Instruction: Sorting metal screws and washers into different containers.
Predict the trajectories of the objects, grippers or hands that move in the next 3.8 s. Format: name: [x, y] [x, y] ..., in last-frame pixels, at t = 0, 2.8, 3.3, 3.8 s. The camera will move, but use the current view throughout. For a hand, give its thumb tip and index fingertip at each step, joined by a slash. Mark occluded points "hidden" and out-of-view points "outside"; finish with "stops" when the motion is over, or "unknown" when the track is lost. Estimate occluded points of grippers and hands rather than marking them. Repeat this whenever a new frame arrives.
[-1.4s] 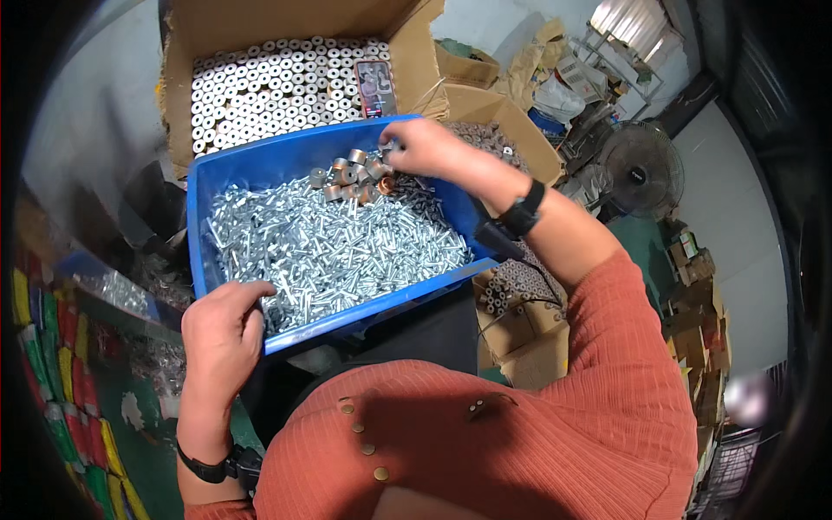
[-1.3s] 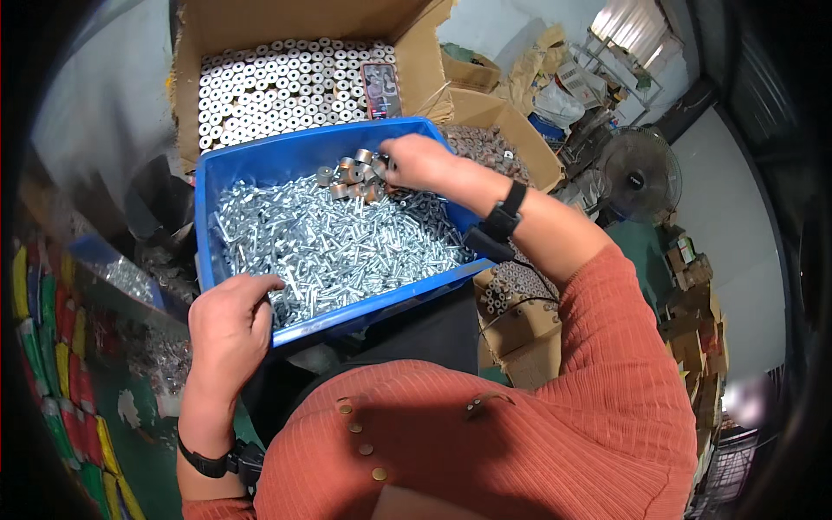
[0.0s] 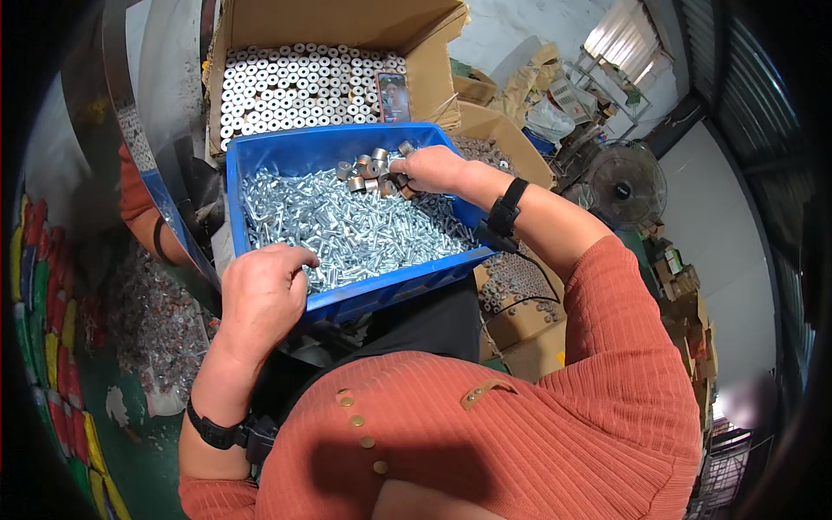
small bunch of silver screws: hidden [294, 171] [264, 153] hidden
right hand: [414, 185]/[398, 173] [293, 185]/[294, 177] [250, 140]/[253, 147] [402, 108]/[388, 107]

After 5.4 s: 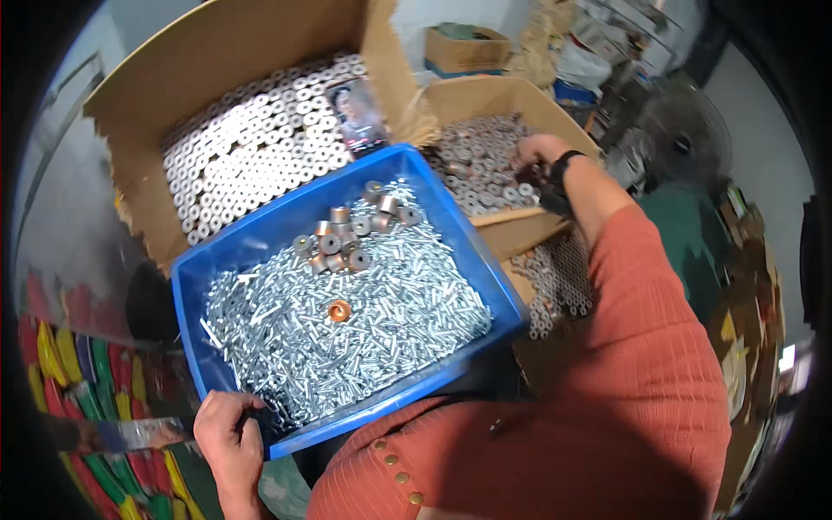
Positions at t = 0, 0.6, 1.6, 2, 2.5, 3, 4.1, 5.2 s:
orange metal ring: [339, 311] [339, 311] [339, 311] [339, 311] [350, 242] hidden hidden hidden
handful of thick metal washers: hidden [519, 145] [508, 149] [386, 229] [370, 235] [374, 215] hidden hidden
left hand: [242, 428]/[247, 412] [244, 433]/[249, 418] [248, 431]/[253, 418] [246, 420]/[254, 411] [250, 419]/[262, 411] [251, 417]/[262, 409] [251, 422]/[261, 412] [247, 413]/[260, 400]
right hand: [502, 164]/[505, 163] [496, 170]/[501, 164] [510, 144]/[500, 134] [372, 256]/[353, 234] [358, 261]/[349, 247] [336, 207]/[337, 202] [369, 248]/[356, 227] [305, 287]/[303, 271]

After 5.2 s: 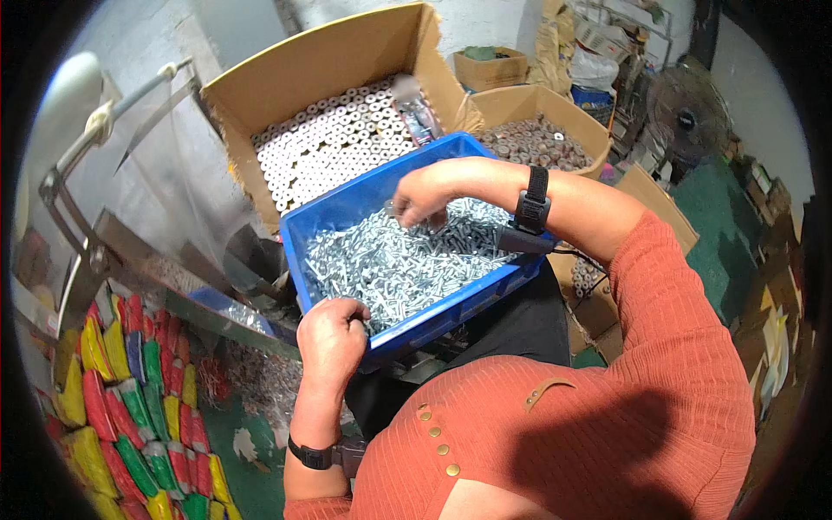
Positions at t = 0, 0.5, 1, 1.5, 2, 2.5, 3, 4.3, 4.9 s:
small bunch of silver screws: hidden [413, 252] [415, 253] [392, 177] hidden hidden hidden hidden hidden
left hand: [350, 320]/[363, 311] [342, 326]/[353, 314] [343, 328]/[357, 313] [355, 320]/[370, 311] [371, 313]/[379, 308] [379, 306]/[379, 302] [343, 323]/[356, 312] [335, 338]/[347, 326] [343, 339]/[356, 325]
right hand: [408, 226]/[403, 221] [432, 266]/[412, 263] [436, 263]/[429, 259] [368, 179]/[367, 184] [354, 218]/[360, 211] [259, 216]/[264, 223] [562, 154]/[553, 154] [585, 166]/[577, 173] [551, 182]/[539, 178]

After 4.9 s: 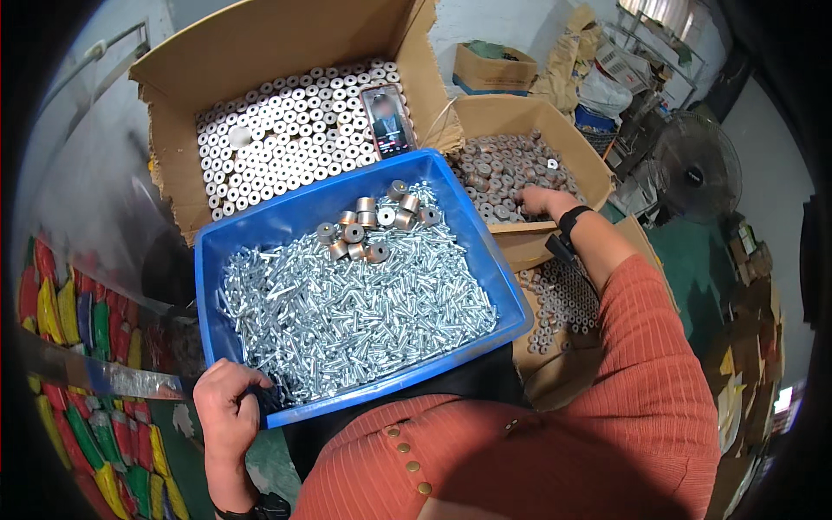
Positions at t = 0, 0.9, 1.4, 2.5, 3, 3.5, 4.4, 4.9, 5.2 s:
left hand: [244, 398]/[259, 385] [248, 390]/[261, 383] [279, 405]/[283, 401] [292, 384]/[284, 380] [309, 394]/[301, 392] [294, 393]/[289, 396] [303, 392]/[300, 394] [304, 382]/[297, 384] [308, 423]/[310, 420]
right hand: [528, 211]/[516, 202] [437, 207]/[444, 197] [316, 260]/[343, 258] [343, 198]/[327, 208] [326, 221]/[327, 233] [333, 209]/[327, 217] [331, 226]/[322, 236] [334, 226]/[321, 235] [350, 229]/[337, 235]

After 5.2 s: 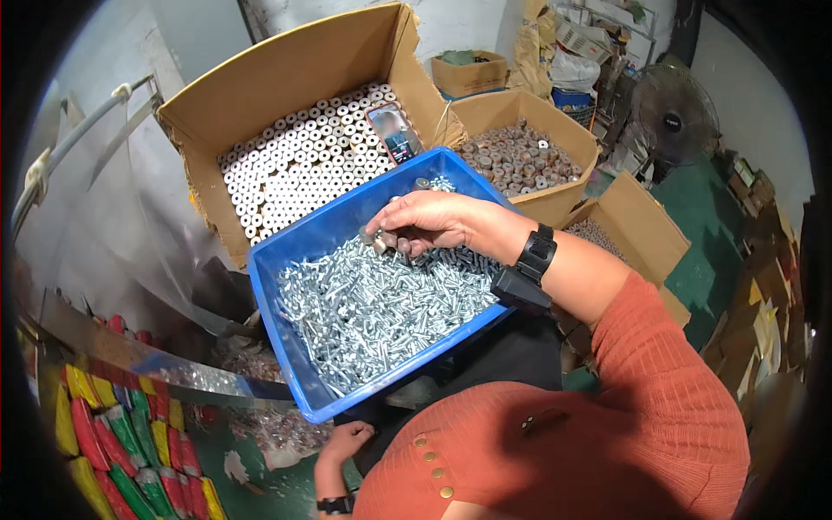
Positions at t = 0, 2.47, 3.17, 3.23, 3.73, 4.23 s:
right hand: [383, 222]/[372, 232] [383, 219]/[372, 227] [384, 207]/[376, 216] [386, 206]/[377, 215] [389, 207]/[379, 219] [392, 176]/[381, 182]

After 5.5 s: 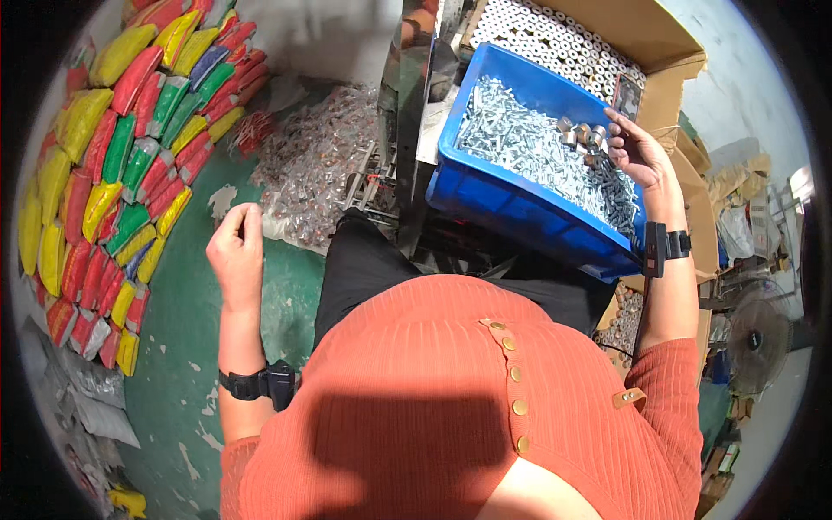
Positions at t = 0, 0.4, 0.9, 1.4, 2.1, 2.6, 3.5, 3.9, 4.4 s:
small bunch of silver screws: hidden hidden hidden hidden [566, 177] [534, 138] hidden hidden hidden
left hand: [251, 209]/[253, 210] [303, 202]/[301, 202] unknown
right hand: [623, 116]/[606, 110] [612, 117]/[602, 116] [573, 165]/[565, 156] [565, 219]/[550, 188] [566, 183]/[561, 176] [537, 141]/[534, 137] [548, 51]/[539, 53] [672, 288]/[664, 290] [603, 323]/[602, 323]

